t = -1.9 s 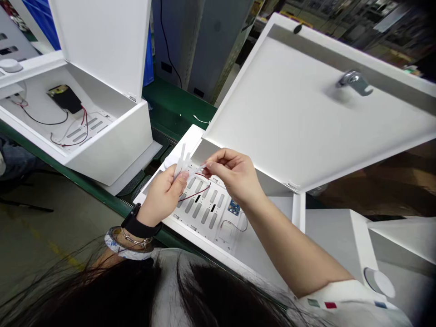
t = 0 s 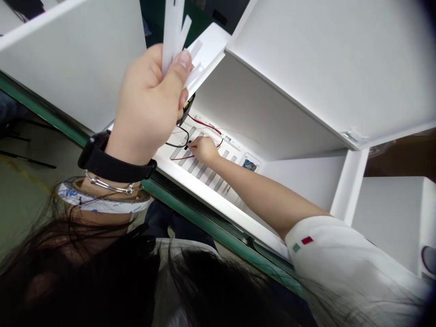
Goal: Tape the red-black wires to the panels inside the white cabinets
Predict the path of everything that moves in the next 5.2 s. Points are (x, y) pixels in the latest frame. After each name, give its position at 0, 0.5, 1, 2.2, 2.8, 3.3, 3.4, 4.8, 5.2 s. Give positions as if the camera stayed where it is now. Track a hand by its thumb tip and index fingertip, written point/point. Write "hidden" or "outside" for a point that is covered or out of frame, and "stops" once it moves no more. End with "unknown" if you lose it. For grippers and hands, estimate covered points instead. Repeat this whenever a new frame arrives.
bundle of white strips: (174, 41) (177, 42) (179, 45) (180, 52) (182, 53) (183, 50) (184, 52) (204, 61) (204, 61)
left hand: (186, 55)/(191, 70) (191, 58)/(195, 74) (192, 58)/(195, 77) (193, 58)/(194, 80) (193, 62)/(197, 78) (192, 62)/(195, 79) (193, 64)/(195, 80) (210, 91)/(209, 100) (209, 90)/(202, 102)
right hand: (193, 147)/(187, 145) (193, 151)/(187, 152) (189, 150)/(184, 147) (193, 149)/(186, 146) (188, 147)/(186, 146) (186, 143)/(184, 142) (195, 149)/(186, 147) (208, 92)/(212, 82) (240, 65)/(236, 77)

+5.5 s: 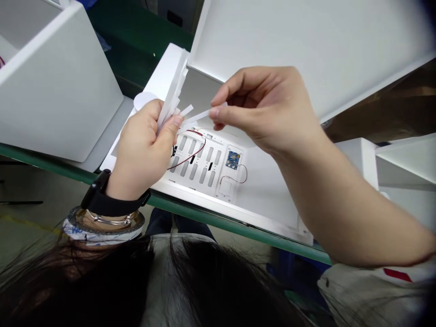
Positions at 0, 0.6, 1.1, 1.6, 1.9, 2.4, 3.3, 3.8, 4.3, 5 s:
red-black wire: (205, 141) (205, 141) (203, 139) (199, 157) (191, 169) (195, 155) stops
white tape strip: (199, 116) (208, 147) (199, 135) (191, 153) (186, 168) (195, 156) stops
left hand: (184, 119)/(180, 129) (174, 113)/(176, 122) (176, 114)/(179, 124) stops
right hand: (208, 111)/(214, 109) (215, 146)/(215, 148) (206, 138)/(203, 139) (191, 152)/(195, 149) (192, 167)/(191, 163) (197, 157)/(196, 156) (193, 156)/(198, 164) (192, 157)/(198, 162) (192, 157)/(196, 159) (194, 158)/(203, 161)

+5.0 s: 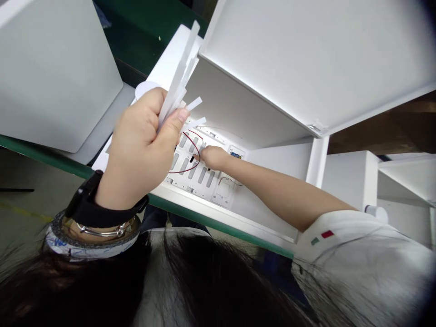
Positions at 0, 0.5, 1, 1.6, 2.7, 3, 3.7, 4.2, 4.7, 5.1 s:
bundle of white strips: (177, 86) (179, 84) (176, 84) (181, 93) (159, 74) (164, 76) (167, 76) (168, 79) (172, 81) (174, 80)
white tape strip: hidden hidden hidden hidden (227, 143) (199, 158) (193, 161) stops
left hand: (186, 110)/(183, 122) (187, 111)/(184, 126) (184, 111)/(178, 127) (189, 116)/(181, 131) (175, 102)/(178, 108) (175, 106)/(178, 114) (179, 104)/(179, 117) (177, 106)/(176, 116) (177, 110)/(174, 123) (178, 108)/(173, 127)
right hand: (194, 156)/(203, 160) (203, 160)/(204, 159) (205, 160)/(196, 155) (211, 121)/(209, 114) (240, 143)/(235, 146) (203, 158)/(199, 157) (193, 157)/(194, 164) (188, 156)/(192, 161) (207, 168)/(198, 166) (198, 160)/(190, 158)

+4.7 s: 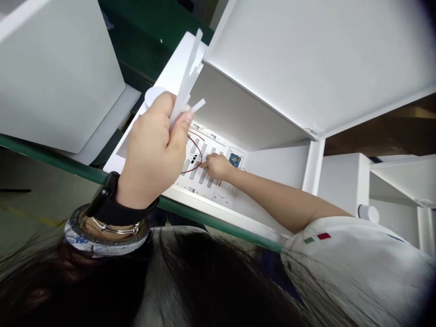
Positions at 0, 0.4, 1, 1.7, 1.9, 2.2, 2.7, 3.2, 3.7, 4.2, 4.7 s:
bundle of white strips: (184, 89) (187, 88) (187, 90) (187, 93) (188, 93) (190, 102) (190, 101) (211, 117) (212, 122) (212, 123) (206, 116)
white tape strip: hidden hidden hidden hidden hidden hidden hidden (216, 133) (227, 131) (222, 161) (212, 166)
left hand: (187, 116)/(185, 128) (189, 114)/(184, 131) (191, 116)/(185, 129) (192, 117)/(188, 128) (191, 117)/(185, 130) (193, 119)/(187, 134) (194, 120)/(187, 134) (209, 134)/(196, 149) (215, 139)/(201, 153) (211, 139)/(203, 147) (206, 134)/(197, 143)
right hand: (208, 169)/(199, 167) (199, 161)/(191, 159) (217, 173)/(203, 166) (216, 170)/(200, 164) (215, 170)/(202, 165) (213, 164)/(197, 159) (214, 168)/(199, 162) (221, 136)/(214, 136) (245, 131)/(237, 134) (230, 163)/(230, 158) (219, 168)/(214, 166)

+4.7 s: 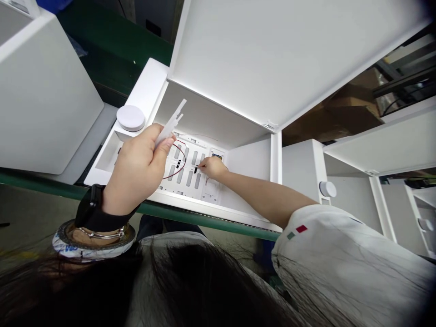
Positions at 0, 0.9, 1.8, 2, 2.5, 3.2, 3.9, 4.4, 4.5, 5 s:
bundle of white strips: (170, 126) (172, 128) (172, 129) (172, 130) (172, 129) (176, 137) (177, 135) (161, 120) (157, 116) (162, 122)
white tape strip: hidden hidden hidden hidden hidden (182, 141) (184, 144) (179, 141) (187, 134) (195, 166)
left hand: (171, 140)/(168, 149) (172, 141)/(165, 152) (173, 142)/(164, 153) (173, 142)/(165, 153) (173, 142)/(164, 154) (180, 145)/(172, 158) (180, 148)/(172, 153) unknown

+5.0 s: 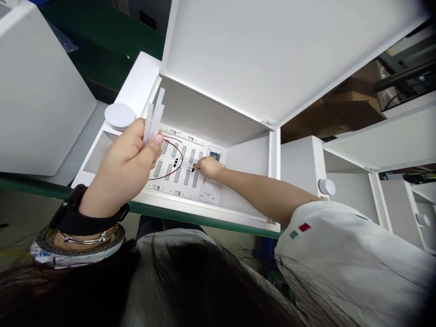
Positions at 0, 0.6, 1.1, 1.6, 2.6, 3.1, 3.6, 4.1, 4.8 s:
bundle of white strips: (153, 121) (158, 123) (160, 126) (161, 126) (161, 126) (162, 128) stops
left hand: (162, 137)/(157, 146) (164, 139)/(156, 149) (165, 140)/(154, 152) (166, 141)/(155, 153) (167, 142)/(155, 154) stops
right hand: (199, 169)/(194, 169) (197, 169)/(194, 171) (197, 169)/(195, 171) (196, 170)/(192, 170) (196, 170)/(190, 171) (191, 169)/(191, 170) (189, 170)/(192, 169) (190, 171)/(193, 169) (189, 166)/(189, 164)

